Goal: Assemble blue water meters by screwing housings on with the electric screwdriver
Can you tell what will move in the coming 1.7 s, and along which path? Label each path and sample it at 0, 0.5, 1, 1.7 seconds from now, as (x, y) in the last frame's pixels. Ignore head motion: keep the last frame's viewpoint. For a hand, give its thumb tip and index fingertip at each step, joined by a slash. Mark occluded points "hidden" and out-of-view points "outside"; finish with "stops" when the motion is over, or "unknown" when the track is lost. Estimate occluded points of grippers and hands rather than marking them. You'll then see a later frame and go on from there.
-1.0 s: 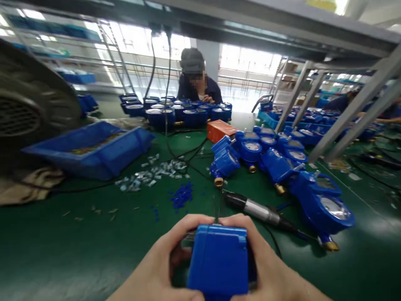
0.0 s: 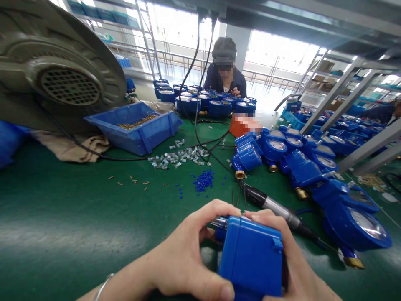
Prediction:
blue water meter with exposed white dial: (251, 262) (251, 260) (243, 276) (232, 270)
left hand: outside/(242, 220) outside/(240, 218) (234, 257)/(214, 206) (229, 294)/(202, 237)
right hand: outside/(255, 224) outside/(256, 224) (247, 281)/(247, 210) outside/(277, 269)

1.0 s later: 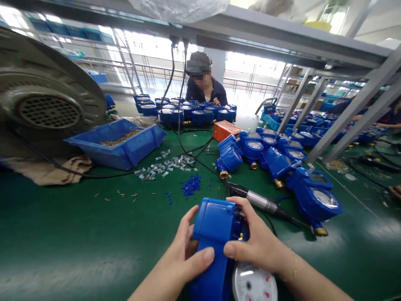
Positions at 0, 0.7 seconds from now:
left hand: (212, 238)/(199, 206) (212, 271)/(190, 235)
right hand: (223, 254)/(227, 204) outside/(257, 250)

